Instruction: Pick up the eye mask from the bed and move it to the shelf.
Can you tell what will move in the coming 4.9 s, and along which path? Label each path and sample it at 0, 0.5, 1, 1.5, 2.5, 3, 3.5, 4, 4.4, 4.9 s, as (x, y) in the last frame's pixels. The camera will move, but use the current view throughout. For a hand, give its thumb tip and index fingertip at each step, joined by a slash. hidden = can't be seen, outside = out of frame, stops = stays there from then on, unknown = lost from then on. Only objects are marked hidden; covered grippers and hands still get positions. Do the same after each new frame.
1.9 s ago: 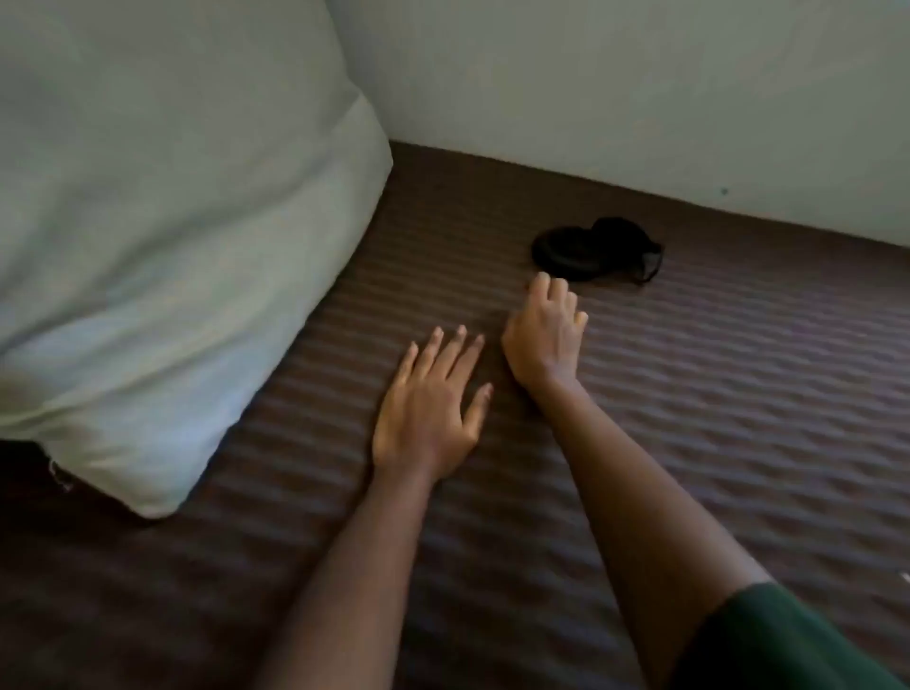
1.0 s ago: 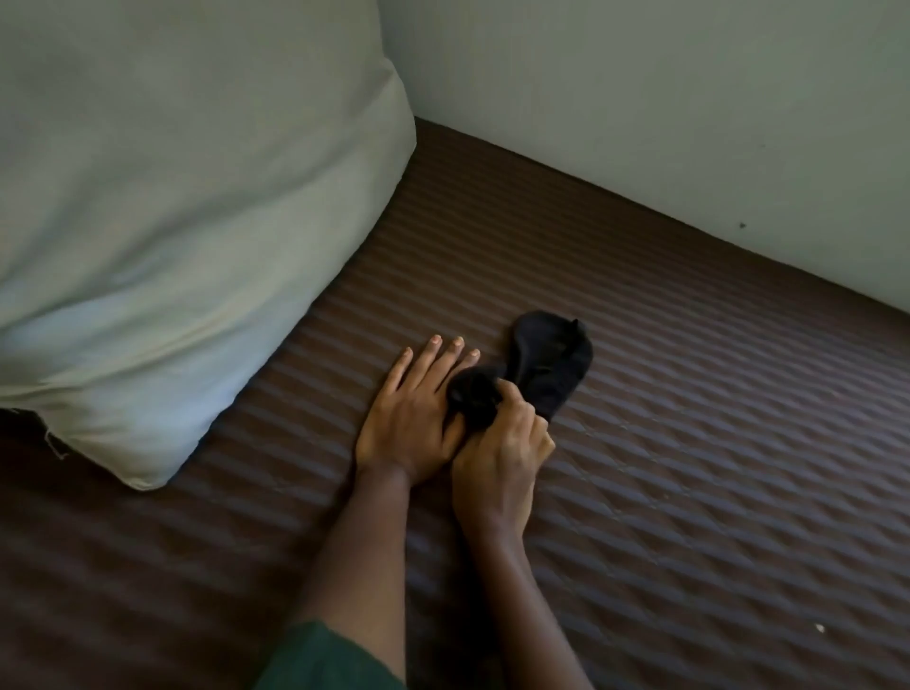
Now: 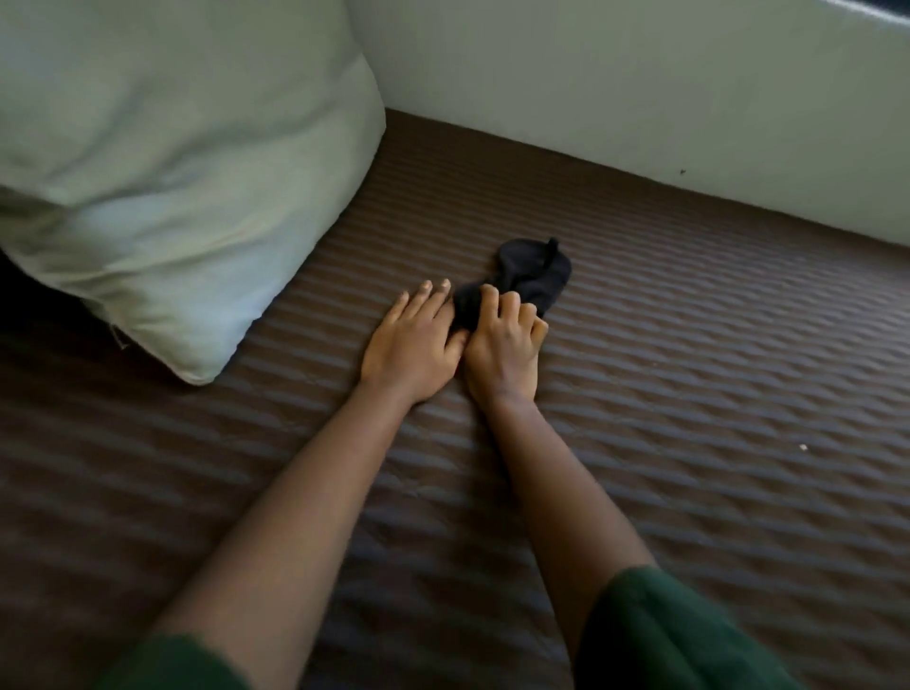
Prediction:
black eye mask: (518, 282) (490, 345) outside hidden hidden hidden hidden hidden hidden hidden
left hand: (462, 328)/(457, 283) (361, 439)/(377, 405) unknown
right hand: (477, 322)/(488, 287) (431, 392)/(430, 369) outside unknown

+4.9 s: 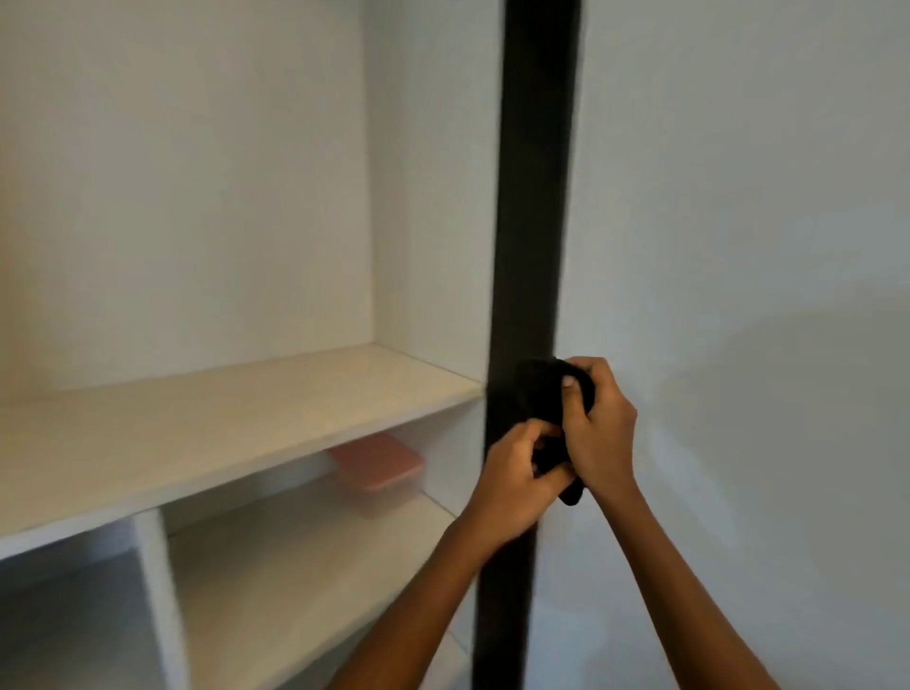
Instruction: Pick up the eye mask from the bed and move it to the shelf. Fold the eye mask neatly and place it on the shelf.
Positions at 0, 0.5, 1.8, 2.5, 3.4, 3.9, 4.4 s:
black eye mask: (555, 424) (313, 364) (244, 397) (259, 393) (252, 394) (260, 389) (253, 395)
left hand: (578, 460)/(571, 429) (290, 371)/(314, 362) (210, 391)/(204, 371) (207, 392)/(201, 377) (176, 404)/(193, 396) (243, 375)/(229, 352) (244, 390)/(222, 376)
right hand: (573, 379)/(563, 367) (283, 339)/(294, 316) (257, 381)/(257, 381) (284, 363)/(298, 370) (295, 377)/(314, 375) (295, 379)/(316, 366) (296, 380)/(300, 372)

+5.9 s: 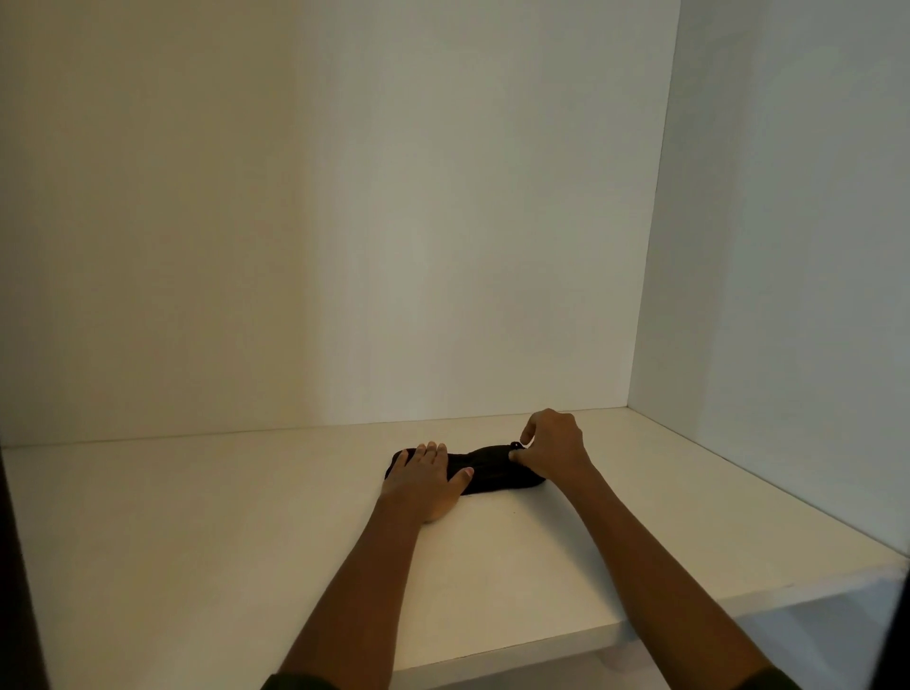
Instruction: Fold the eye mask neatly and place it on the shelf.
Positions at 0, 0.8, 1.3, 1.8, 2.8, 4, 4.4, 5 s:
black eye mask: (466, 468) (476, 469) (470, 466) (470, 465) (470, 459) (410, 467) (419, 471) (409, 465)
left hand: (466, 467)/(440, 439) (472, 454)/(448, 422) (501, 470)/(449, 436) (497, 466)/(450, 442) (481, 452)/(447, 431) (387, 460)/(401, 451) (384, 446)/(386, 451) (395, 450)/(398, 458)
right hand: (515, 452)/(529, 440) (498, 456)/(515, 465) (506, 448)/(529, 461) (503, 454)/(542, 456) (481, 415)/(480, 410) (419, 436)/(423, 435) (415, 446)/(423, 456) (407, 473)/(420, 451)

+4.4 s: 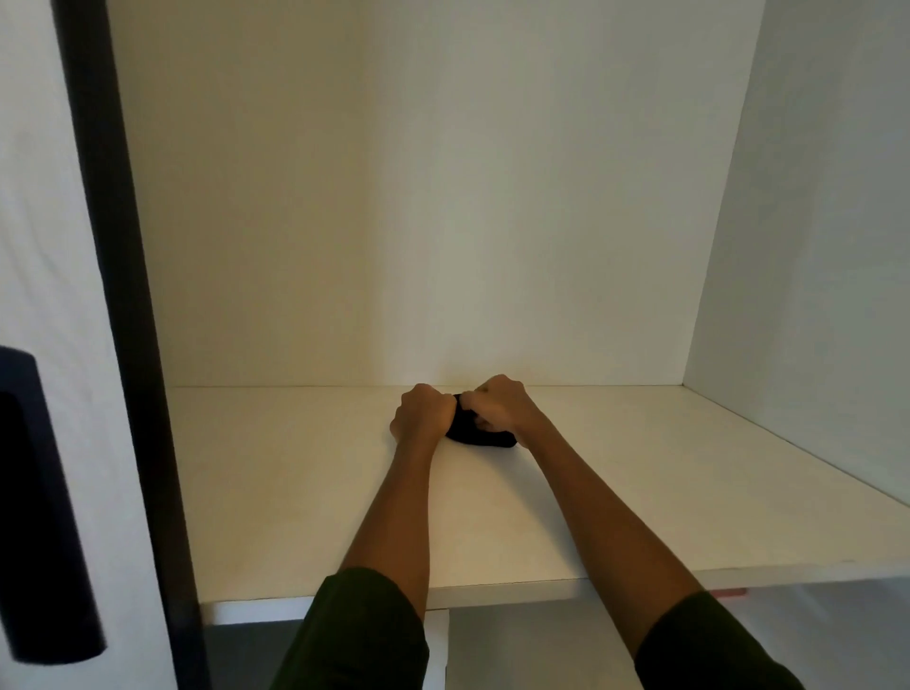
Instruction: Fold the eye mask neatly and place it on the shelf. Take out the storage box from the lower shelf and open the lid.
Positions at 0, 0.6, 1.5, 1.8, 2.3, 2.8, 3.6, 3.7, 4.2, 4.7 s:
black eye mask: (472, 427) (462, 421) (477, 427) (482, 426) (492, 430) stops
clear plastic storage box: hidden hidden hidden hidden hidden (695, 603) (695, 603) (695, 603) (716, 615) (696, 645)
pink box lid: (727, 592) (727, 592) (727, 592) (727, 592) (727, 592) (727, 592) (727, 592) (727, 592) (746, 594) (789, 650)
left hand: (438, 403)/(440, 409) (449, 408)/(451, 416) (468, 400)/(467, 379) (482, 403)/(461, 408) (533, 388)/(505, 357) (802, 528)/(727, 491) (755, 538)/(693, 494) (756, 538)/(694, 495) (762, 540)/(698, 502) (761, 547)/(700, 496)
right hand: (467, 405)/(475, 414) (459, 429)/(471, 411) (459, 433)/(477, 401) (465, 438)/(475, 403) (526, 408)/(533, 385) (871, 567)/(850, 582) (672, 622)/(664, 568) (656, 617)/(651, 561) (658, 608)/(649, 572) (694, 638)/(685, 586)

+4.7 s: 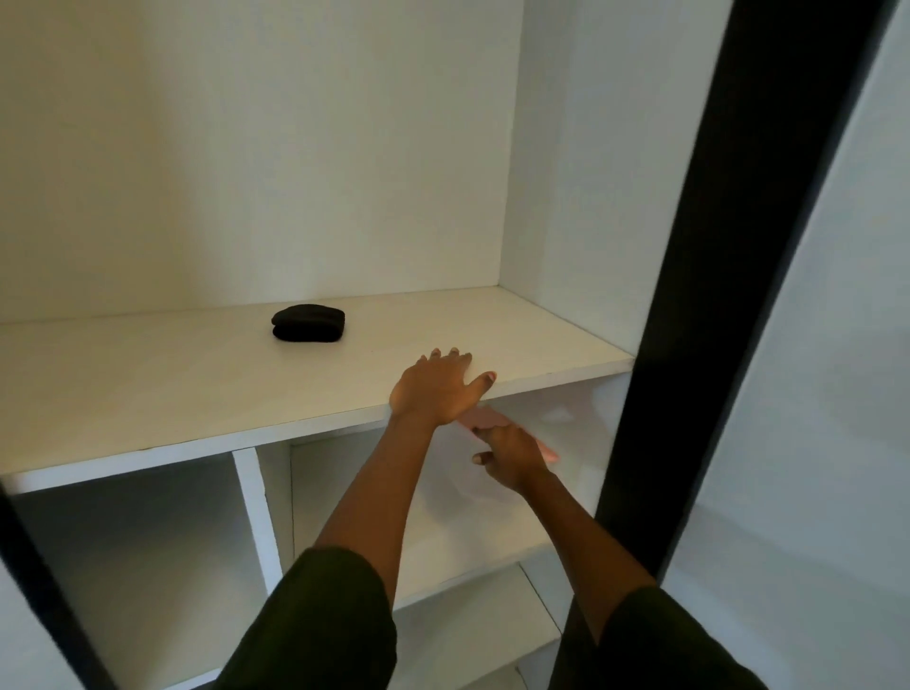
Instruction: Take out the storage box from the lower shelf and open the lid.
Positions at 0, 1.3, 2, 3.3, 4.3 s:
clear plastic storage box: (491, 467) (626, 369) (466, 313) (435, 314) (437, 315)
pink box lid: (498, 428) (623, 296) (464, 268) (449, 258) (453, 264)
left hand: (490, 373)/(466, 353) (461, 328)/(450, 351) (412, 304)/(400, 311) (418, 310)/(357, 274) (408, 301)/(388, 275)
right hand: (474, 453)/(473, 424) (723, 212)/(685, 216) (511, 289)/(496, 271) (379, 281)/(410, 296) (394, 280)/(381, 267)

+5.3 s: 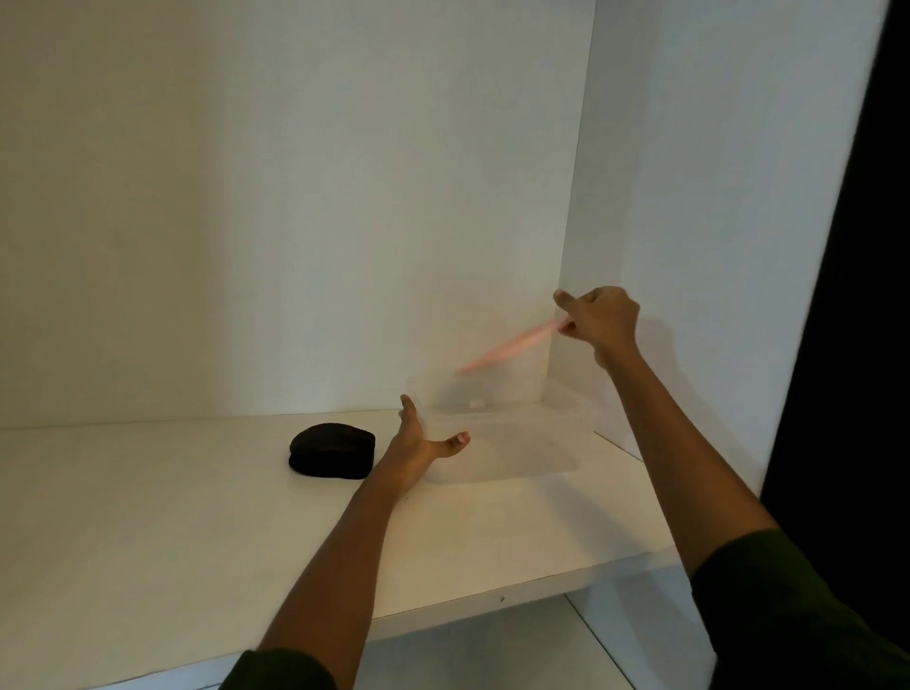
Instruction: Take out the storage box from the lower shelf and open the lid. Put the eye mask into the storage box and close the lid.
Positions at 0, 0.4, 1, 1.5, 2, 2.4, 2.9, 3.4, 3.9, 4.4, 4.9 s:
black eye mask: (333, 451) (333, 451) (333, 451) (333, 451) (337, 456) (333, 449) (393, 355) (493, 394) (496, 438) stops
pink box lid: (515, 346) (612, 327) (595, 404) stops
left hand: (466, 437)/(399, 399) (464, 435)/(402, 398) (464, 431)/(400, 397) (439, 414)/(385, 370) (303, 441)/(298, 446) (302, 447)/(283, 437) (363, 357)/(359, 353) (468, 389)/(474, 382) (472, 432)/(465, 429) (476, 391)/(466, 387) (480, 357)/(474, 358)
right hand: (562, 300)/(572, 314) (664, 302)/(656, 295) (651, 391)/(664, 371) (527, 325)/(536, 327) (346, 432)/(347, 432) (358, 442)/(369, 403) (420, 332)/(434, 306) (510, 397)/(514, 394) (516, 421)/(517, 413) (555, 367)/(554, 367) (660, 386)/(663, 394)

